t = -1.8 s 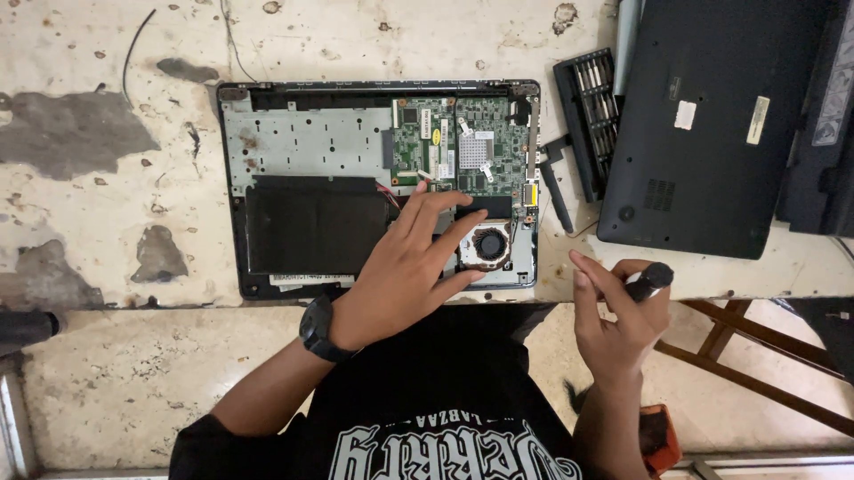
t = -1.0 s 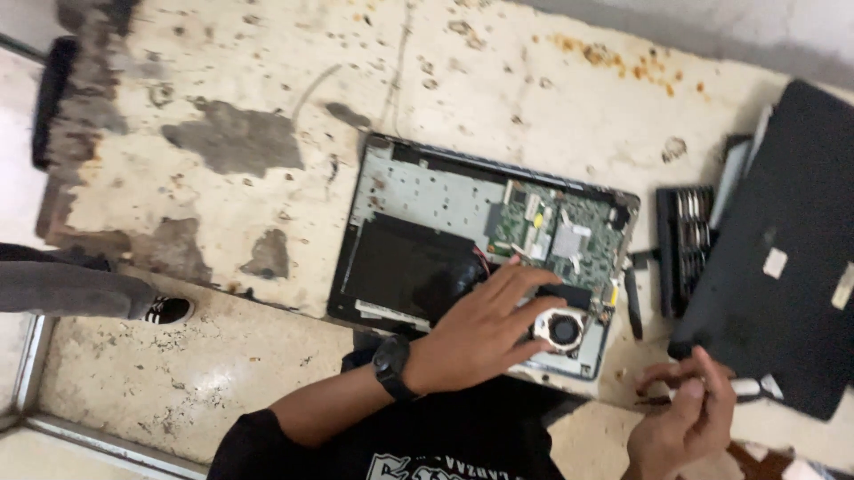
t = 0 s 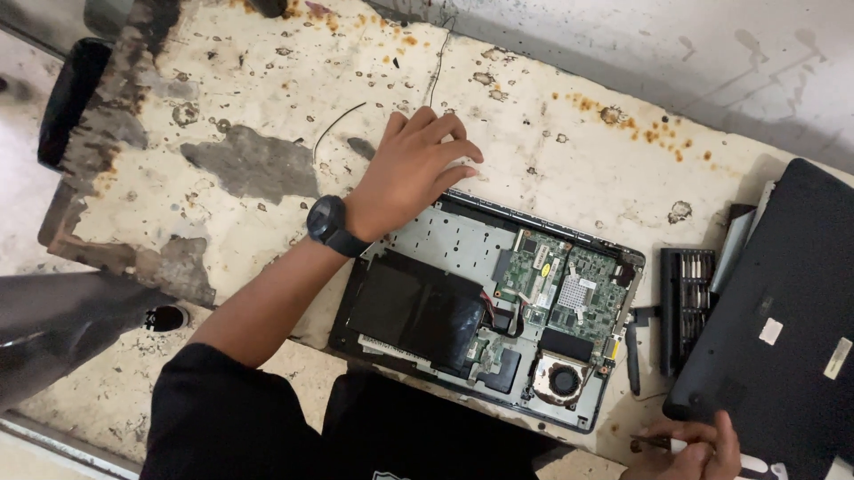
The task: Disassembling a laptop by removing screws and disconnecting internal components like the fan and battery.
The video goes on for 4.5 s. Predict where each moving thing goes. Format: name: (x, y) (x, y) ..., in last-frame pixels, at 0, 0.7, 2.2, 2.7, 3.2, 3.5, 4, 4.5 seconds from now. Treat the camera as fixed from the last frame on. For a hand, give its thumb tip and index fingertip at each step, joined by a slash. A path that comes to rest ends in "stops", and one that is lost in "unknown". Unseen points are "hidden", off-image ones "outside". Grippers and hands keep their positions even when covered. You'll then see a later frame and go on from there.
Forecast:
black and white screwdriver: (721, 457) (721, 464) (663, 443) (690, 441) (670, 446) (663, 455) (647, 448) (622, 438)
left hand: (474, 170)/(475, 163) (487, 173)/(482, 178) (552, 376)/(547, 347) (576, 376)/(571, 344) (558, 391)/(572, 358) stops
right hand: (704, 443)/(728, 415) (718, 455)/(794, 470) (624, 474)/outside (656, 420)/outside (652, 442)/(751, 479) (643, 441)/outside (626, 433)/(696, 476) (589, 436)/(666, 472)

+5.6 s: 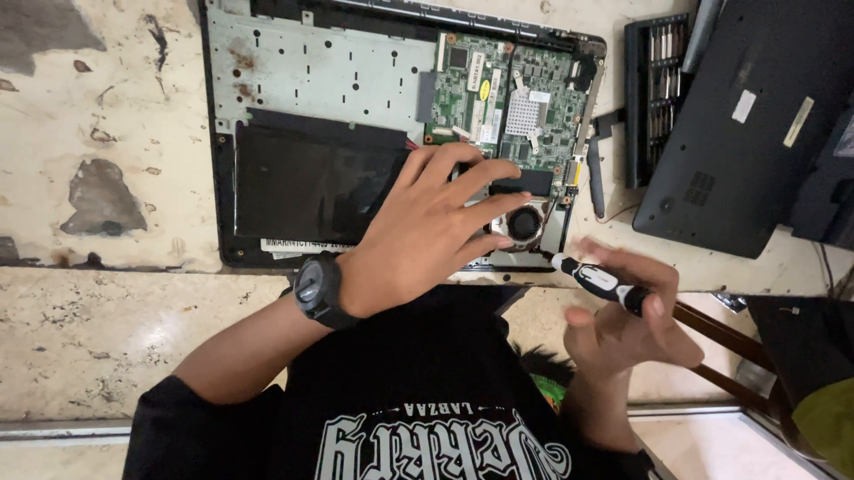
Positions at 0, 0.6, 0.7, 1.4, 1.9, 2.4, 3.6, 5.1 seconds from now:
black and white screwdriver: (596, 279) (594, 279) (606, 282) (599, 269) (581, 275) (590, 272) (718, 241) (594, 213)
left hand: (507, 239)/(519, 197) (505, 240)/(521, 198) (506, 237)/(518, 198) (505, 239)/(520, 197) (507, 236)/(518, 195) (507, 238)/(520, 197) (515, 247)/(532, 189) (331, 369)/(358, 380)
right hand: (570, 315)/(654, 309) (591, 286)/(656, 306) (570, 261)/(673, 313) (567, 290)/(662, 300) (578, 267)/(634, 309) (581, 272)/(645, 307) (661, 244)/(757, 274) (567, 242)/(600, 209)

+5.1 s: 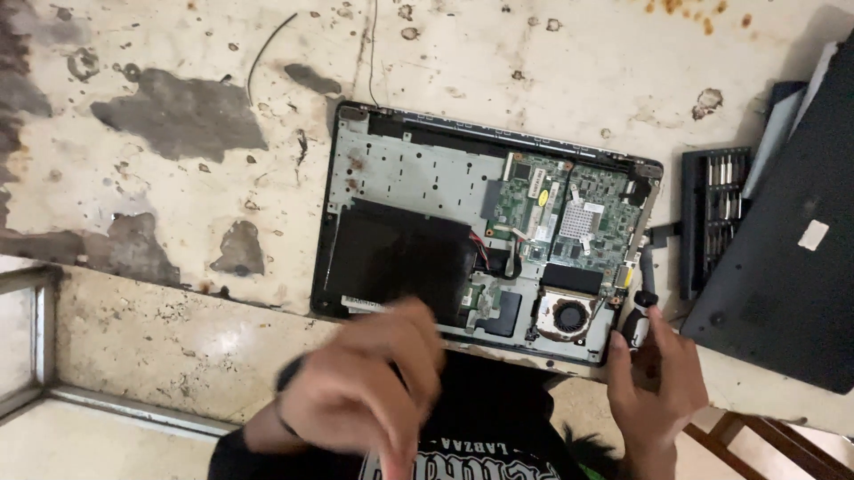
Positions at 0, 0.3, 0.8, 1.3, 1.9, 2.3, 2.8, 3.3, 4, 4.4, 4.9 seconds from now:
battery cable with white connector: (502, 259) (502, 259) (502, 259) (491, 250) (488, 247) (488, 246) (499, 251) (499, 250) (499, 248) (499, 249) (499, 258)
left hand: (395, 434)/(410, 444) (398, 272)/(412, 263) (487, 228)/(486, 215) (480, 233)/(491, 215) (479, 230)/(483, 219) (482, 233)/(484, 223) (491, 229)/(482, 222) (490, 229)/(483, 222) (480, 221)/(484, 221) (489, 231)/(489, 226) (325, 243)/(327, 225)
right hand: (617, 340)/(653, 314) (623, 333)/(652, 313) (548, 300)/(569, 290) (506, 243)/(508, 251) (501, 239)/(506, 245) (502, 238)/(504, 245) (520, 245)/(516, 228) (520, 241)/(515, 229) (518, 243)/(513, 233) (539, 250)/(514, 230) (536, 335)/(528, 317)

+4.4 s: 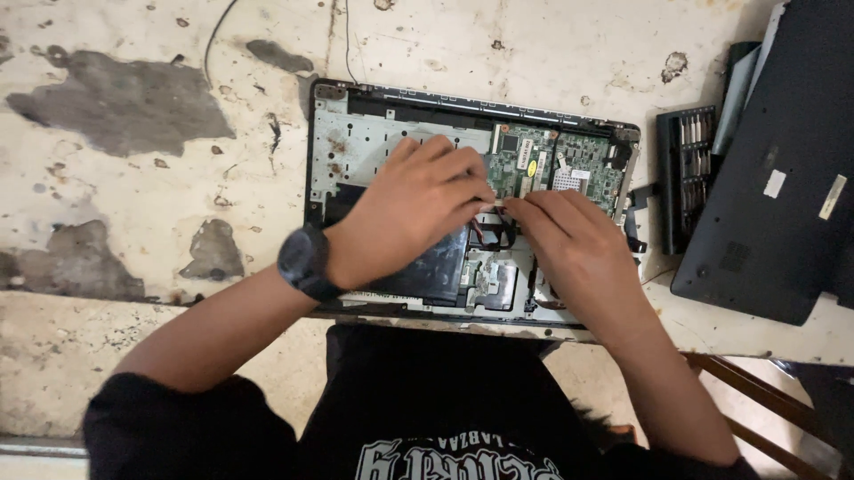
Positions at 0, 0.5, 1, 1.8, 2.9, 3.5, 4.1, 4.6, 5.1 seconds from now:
left hand: (487, 205)/(484, 200) (321, 231)/(322, 210) (315, 260)/(302, 219) (324, 248)/(310, 209) (318, 237)/(320, 210) (301, 229)/(303, 202) (334, 359)/(331, 385) unknown
right hand: (535, 220)/(510, 202) (541, 304)/(532, 288) (395, 307)/(370, 261) (435, 279)/(417, 240) (682, 317)/(670, 305) (750, 325)/(738, 306) (741, 311)/(735, 296) (750, 311)/(735, 295) (730, 297)/(722, 282)

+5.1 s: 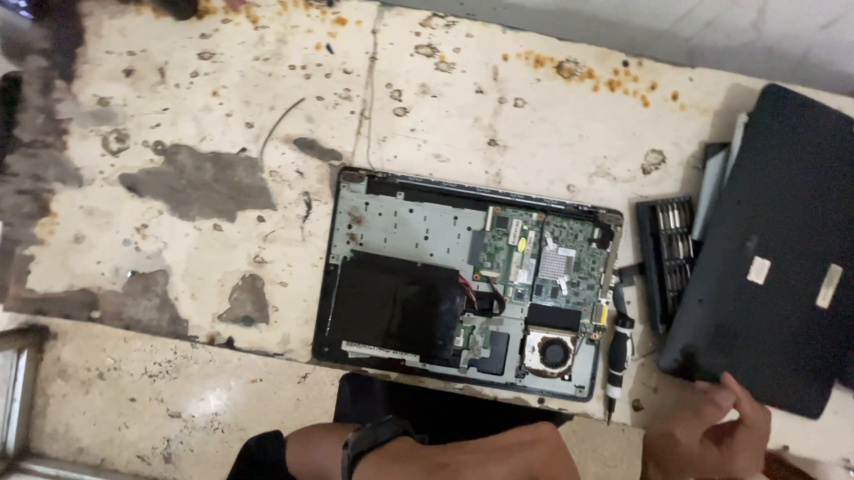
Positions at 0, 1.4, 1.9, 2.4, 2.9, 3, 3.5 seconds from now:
black laptop bottom cover: (779, 259) (779, 259) (830, 259) outside outside outside outside
left hand: outside (290, 284)/(305, 288) (292, 280)/(306, 286) (292, 285)/(306, 290) (368, 340)/(383, 324) (524, 403)/(542, 379) (725, 327)/(732, 311)
right hand: (722, 381)/(715, 364) (671, 396)/(725, 341) (810, 393)/(815, 380) outside outside outside outside

